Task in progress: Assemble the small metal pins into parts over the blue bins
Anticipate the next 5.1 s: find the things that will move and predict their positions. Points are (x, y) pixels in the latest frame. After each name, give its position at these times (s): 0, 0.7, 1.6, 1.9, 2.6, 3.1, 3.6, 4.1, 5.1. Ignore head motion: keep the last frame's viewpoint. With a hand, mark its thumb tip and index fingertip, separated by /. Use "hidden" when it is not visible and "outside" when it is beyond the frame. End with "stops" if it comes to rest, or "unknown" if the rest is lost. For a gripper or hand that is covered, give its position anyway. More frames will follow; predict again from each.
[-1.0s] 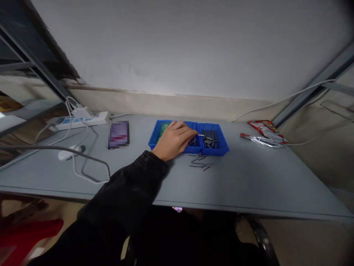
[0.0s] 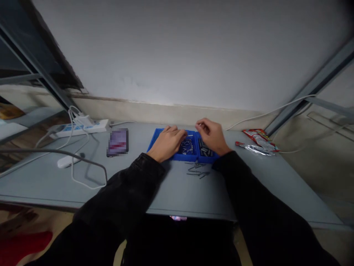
right hand: (197, 126)/(197, 128) (192, 137)/(188, 137) (191, 137)/(188, 141) (191, 138)/(188, 140) (190, 138)/(188, 141) (190, 138)/(189, 141) (191, 138)/(187, 138) (191, 138)/(189, 139) (192, 137)/(190, 141)

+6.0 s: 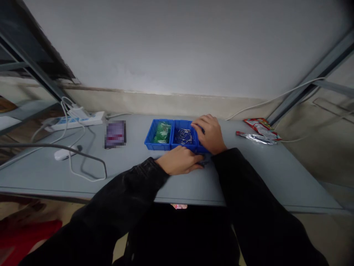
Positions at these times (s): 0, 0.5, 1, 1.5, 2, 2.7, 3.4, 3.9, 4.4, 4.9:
small bunch of metal pins: hidden hidden hidden hidden hidden (195, 147) (184, 130) (187, 126) (188, 130) (186, 130)
left hand: (203, 167)/(202, 161) (199, 164)/(197, 163) (198, 163)/(196, 160) (200, 162)/(196, 159) (200, 158)/(196, 156) (193, 145)/(193, 145) (181, 126)/(179, 122) (184, 127)/(187, 122) (186, 131)/(186, 129) (183, 131)/(184, 130)
right hand: (193, 125)/(191, 127) (191, 126)/(189, 129) (191, 126)/(190, 129) (191, 126)/(190, 129) (191, 126)/(190, 128) (193, 125)/(191, 129) (192, 127)/(191, 132) (192, 127)/(189, 129) (192, 127)/(190, 131) (187, 132)/(186, 131)

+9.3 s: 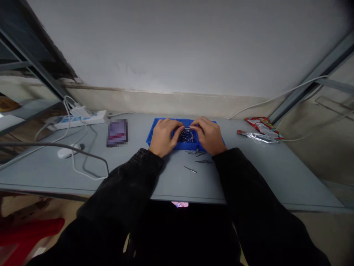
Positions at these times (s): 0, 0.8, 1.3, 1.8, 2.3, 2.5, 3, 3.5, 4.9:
small silver metal pin: (191, 170) (191, 170) (191, 170) (191, 170) (191, 170) (191, 170) (191, 169) (187, 151) (187, 129)
left hand: (184, 128)/(183, 129) (186, 133)/(187, 133) (184, 129)/(184, 129) (183, 128)/(183, 128) (181, 126)/(181, 127) (180, 126)/(180, 126) (186, 168)/(186, 167) (187, 153)/(186, 156) (185, 132)/(185, 131)
right hand: (192, 126)/(191, 129) (189, 128)/(194, 137) (190, 128)/(188, 131) (194, 126)/(196, 131) (194, 125)/(193, 129) (193, 125)/(193, 125) (194, 123)/(194, 125) (198, 121)/(194, 124) (189, 131)/(187, 132)

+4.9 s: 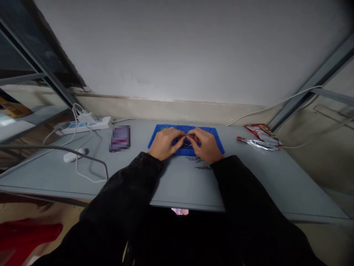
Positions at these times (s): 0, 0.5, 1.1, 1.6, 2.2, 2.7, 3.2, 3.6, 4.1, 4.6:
small silver metal pin: hidden hidden hidden hidden hidden hidden hidden (190, 162) (192, 156) (186, 133)
left hand: (185, 138)/(185, 137) (185, 140)/(187, 139) (185, 140)/(186, 140) (186, 140)/(186, 140) (190, 148)/(192, 146) (199, 165)/(198, 165) (189, 162)/(189, 161) (193, 165)/(192, 161) (191, 158)/(190, 156) (185, 133)/(184, 132)
right hand: (190, 137)/(187, 138) (189, 136)/(188, 141) (189, 136)/(188, 139) (189, 135)/(191, 141) (194, 131)/(193, 130) (194, 131)/(192, 130) (195, 131)/(192, 131) (196, 130)/(192, 132) (195, 130)/(192, 134) (192, 133)/(192, 133)

